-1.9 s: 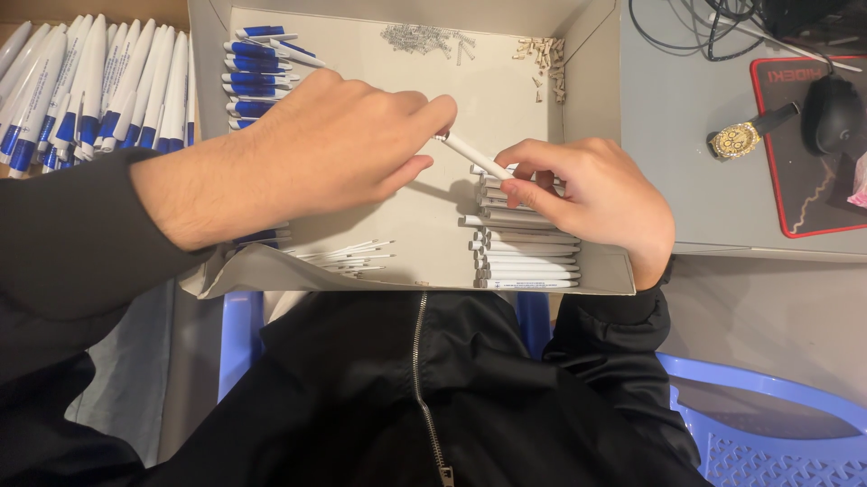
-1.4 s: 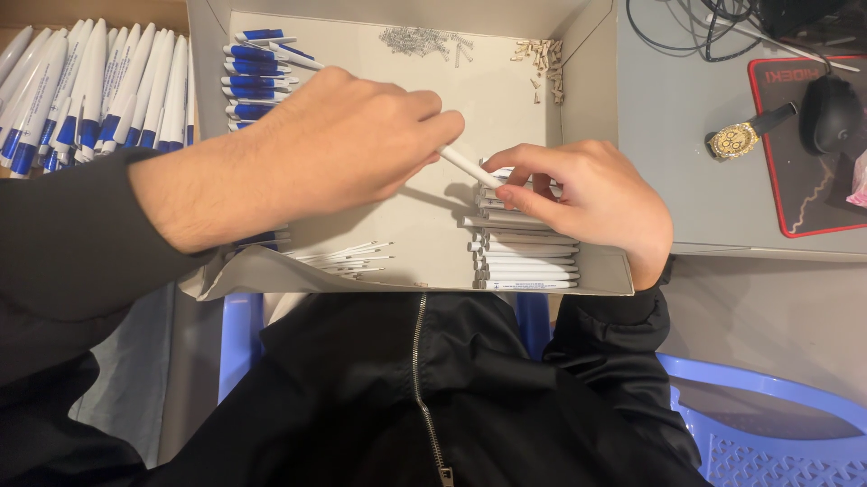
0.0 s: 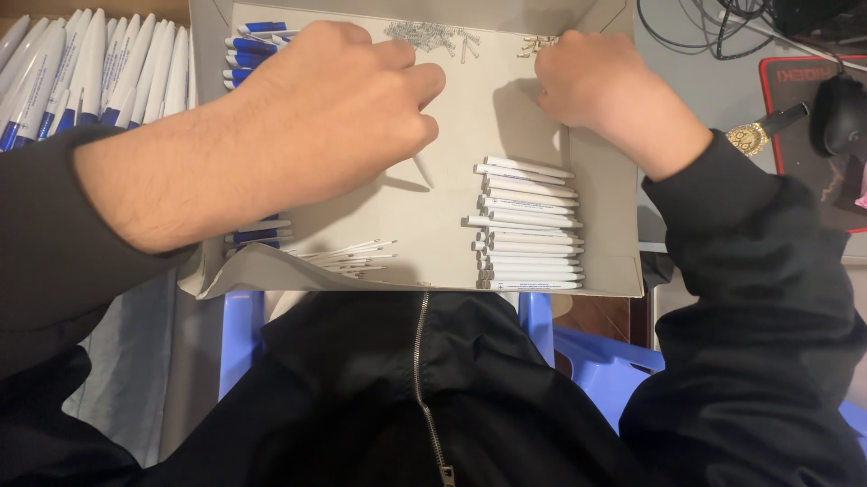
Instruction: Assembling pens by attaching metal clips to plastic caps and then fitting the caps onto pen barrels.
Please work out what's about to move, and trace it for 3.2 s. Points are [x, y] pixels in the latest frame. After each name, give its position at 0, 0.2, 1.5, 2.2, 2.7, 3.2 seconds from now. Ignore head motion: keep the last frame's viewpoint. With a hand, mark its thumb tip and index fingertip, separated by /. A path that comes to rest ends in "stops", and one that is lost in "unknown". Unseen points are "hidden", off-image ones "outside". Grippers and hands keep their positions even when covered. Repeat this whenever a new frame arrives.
white pen barrel: [421, 168] [419, 170] [448, 166] [462, 164] stops
small cream pen plunger: hidden hidden hidden [480, 143] [472, 152] [464, 154]
left hand: [355, 114]/[363, 147] [353, 116]/[362, 151] [432, 164]/[444, 158] [466, 181]/[456, 162] [465, 177]/[454, 157] [466, 174]/[455, 154]
right hand: [548, 87]/[567, 91] [542, 84]/[561, 86] [509, 141]/[510, 149] [491, 136]/[488, 140] [486, 145]/[483, 147] [473, 148]/[469, 152]

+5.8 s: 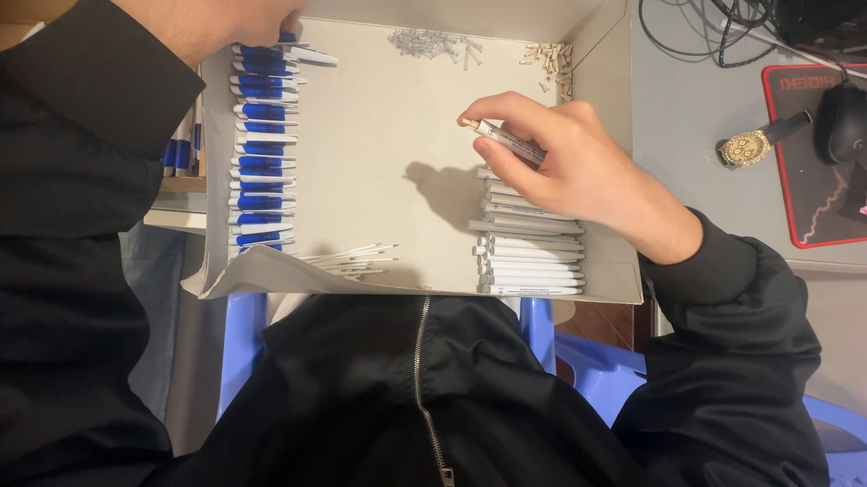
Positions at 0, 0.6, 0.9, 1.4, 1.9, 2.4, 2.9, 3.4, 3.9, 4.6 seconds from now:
white pen barrel: [515, 143] [512, 139] [506, 146] [503, 156] [500, 160] [499, 165] [484, 158] [467, 179] [471, 176] [461, 188]
small cream pen plunger: [469, 123] [465, 117] [453, 137] [448, 150] hidden hidden hidden hidden hidden hidden
blue pen cap with white clip: hidden [349, 32] [408, 124] [417, 146] [423, 155] [423, 164] [400, 152] [380, 179] [386, 175] [376, 182]
right hand: [483, 143]/[471, 126] [486, 135]/[477, 122] [470, 151]/[471, 140] [467, 164]/[464, 149] [462, 166]/[459, 154] [459, 179]/[457, 143] [475, 175]/[469, 142] [522, 189]/[507, 175] [528, 173]/[511, 173] [514, 196]/[496, 195]

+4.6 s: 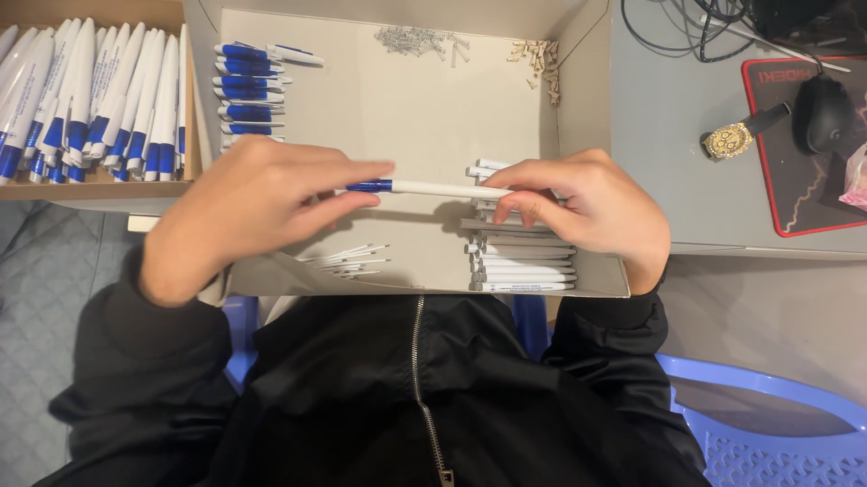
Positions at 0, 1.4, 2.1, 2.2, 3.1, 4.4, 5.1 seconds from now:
left hand: [371, 208]/[392, 179] [382, 200]/[405, 174] [378, 192]/[403, 169] [380, 193]/[403, 171] [383, 198]/[402, 175] stops
right hand: [507, 195]/[488, 195] [519, 183]/[494, 184] [514, 184]/[494, 181] [513, 184]/[497, 183] [511, 183]/[500, 191] [515, 179]/[505, 193] [512, 181]/[498, 179]

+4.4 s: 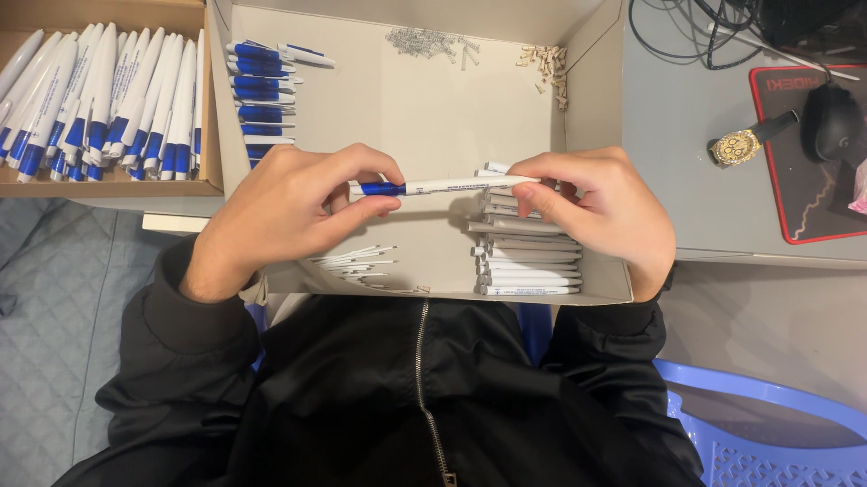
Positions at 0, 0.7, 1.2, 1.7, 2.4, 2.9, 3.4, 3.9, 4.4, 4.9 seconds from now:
right hand: [523, 182]/[513, 196] [521, 184]/[506, 183] [521, 185]/[509, 192] [522, 185]/[511, 194] [514, 197]/[506, 185] [513, 197]/[503, 184] [516, 198]/[503, 192] [519, 193]/[507, 199] stops

